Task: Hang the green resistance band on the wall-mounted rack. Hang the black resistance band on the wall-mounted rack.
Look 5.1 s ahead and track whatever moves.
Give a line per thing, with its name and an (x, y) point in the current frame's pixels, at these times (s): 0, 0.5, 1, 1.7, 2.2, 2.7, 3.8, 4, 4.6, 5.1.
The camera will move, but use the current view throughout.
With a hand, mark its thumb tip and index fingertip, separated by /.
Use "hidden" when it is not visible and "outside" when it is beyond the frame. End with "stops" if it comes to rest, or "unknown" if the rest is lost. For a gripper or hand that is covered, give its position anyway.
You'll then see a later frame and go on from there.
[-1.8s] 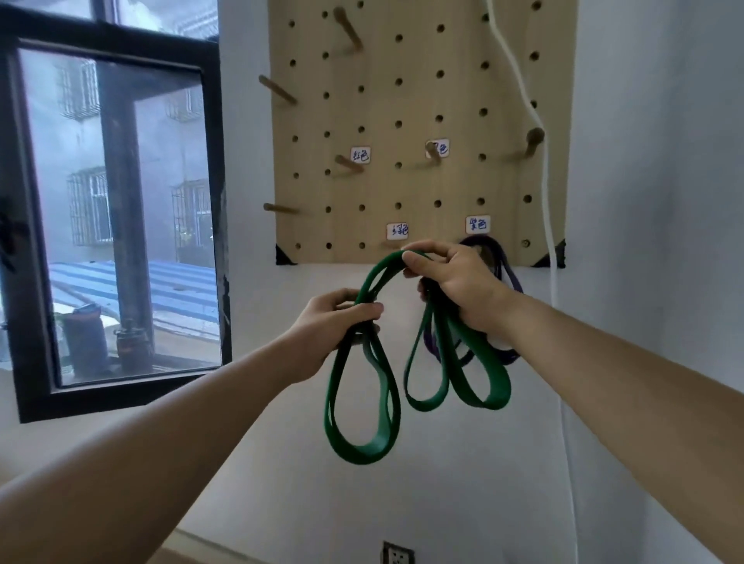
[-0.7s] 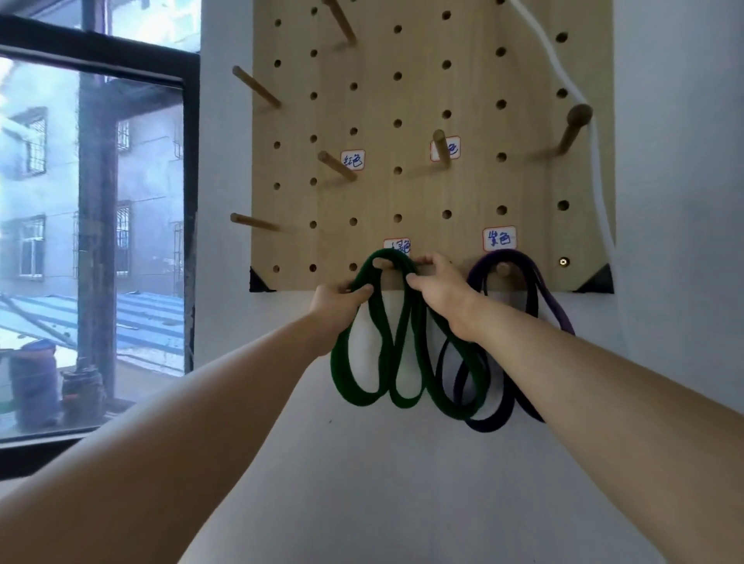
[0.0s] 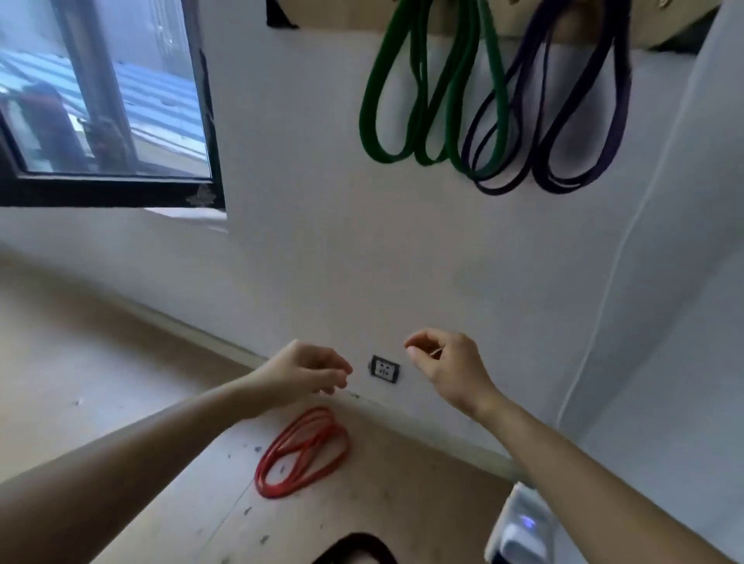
black resistance band: (356, 547) (356, 547) outside outside outside outside (312, 456) (329, 387) outside outside
left hand: (342, 379)/(349, 376) outside outside outside outside outside (279, 418)/(276, 396) (284, 348)/(281, 330) outside outside
right hand: (410, 351)/(405, 355) (371, 561)/(373, 554) outside outside outside outside (374, 432)/(359, 407) (391, 371)/(376, 326) outside outside

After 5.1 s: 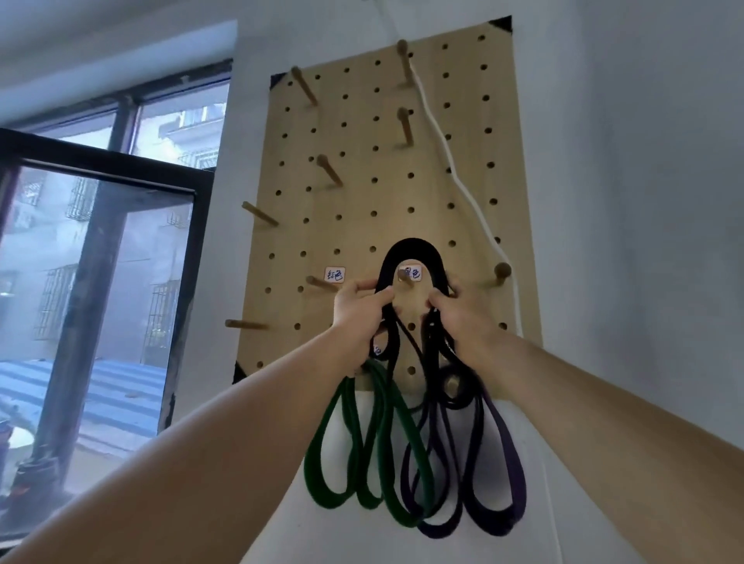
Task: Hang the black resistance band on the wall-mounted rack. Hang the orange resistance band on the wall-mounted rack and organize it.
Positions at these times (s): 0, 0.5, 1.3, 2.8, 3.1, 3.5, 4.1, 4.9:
black resistance band: (416, 320) (412, 325) (413, 335) stops
orange resistance band: hidden hidden hidden outside outside outside outside (309, 493)
left hand: (393, 291)/(381, 284) (397, 303)/(391, 297) (361, 401)/(365, 393) outside outside outside outside (267, 446)/(276, 449)
right hand: (429, 291)/(425, 273) (410, 304)/(401, 303) (433, 388)/(430, 370) outside outside outside outside (339, 357)/(334, 365)

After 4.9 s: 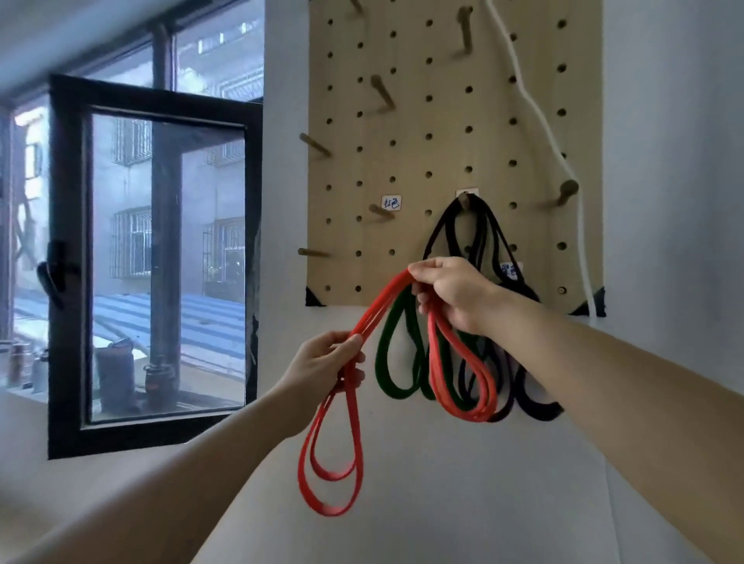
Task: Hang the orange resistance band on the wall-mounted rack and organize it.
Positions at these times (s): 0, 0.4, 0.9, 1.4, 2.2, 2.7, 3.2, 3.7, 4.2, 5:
black resistance band: (471, 242) (471, 242) (471, 242) (471, 242) (464, 257) (460, 253) (468, 254) (470, 254) (458, 253) (460, 255)
orange resistance band: (389, 378) (366, 277) (367, 258) (372, 261) (390, 255) stops
left hand: (358, 340)/(363, 344) (357, 220)/(359, 226) (348, 213)/(358, 219) (369, 234)/(366, 228) (460, 290)/(459, 262) (454, 284)/(459, 265) (453, 292)/(458, 273) (466, 299)/(461, 276) (477, 288)/(469, 291) (427, 279)/(432, 264)
right hand: (411, 270)/(406, 277) (410, 218)/(404, 214) (397, 211)/(405, 204) (392, 239)/(389, 232) (511, 279)/(510, 256) (492, 272)/(481, 260) (519, 271)/(509, 270) (500, 291)/(494, 248) (496, 265)/(482, 243) (495, 271)/(488, 269)

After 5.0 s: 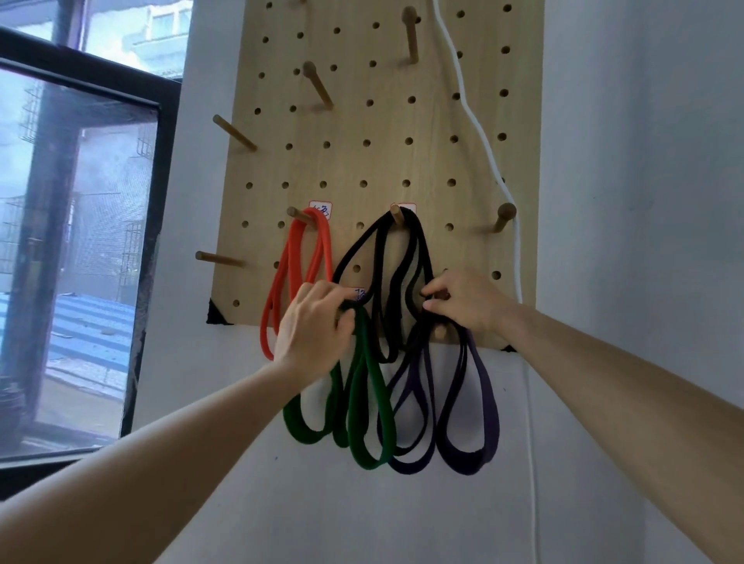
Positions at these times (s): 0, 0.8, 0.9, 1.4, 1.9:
orange resistance band: (298, 267) (289, 275) (285, 279) (293, 269) (293, 269)
left hand: (347, 307)/(355, 289) (296, 318)/(311, 316) (296, 324)/(308, 315) (340, 303)/(358, 299) (384, 316)/(387, 291)
right hand: (426, 303)/(419, 300) (427, 298)/(410, 286) (427, 296)/(405, 281) (441, 295)/(418, 281) (433, 305)/(417, 296)

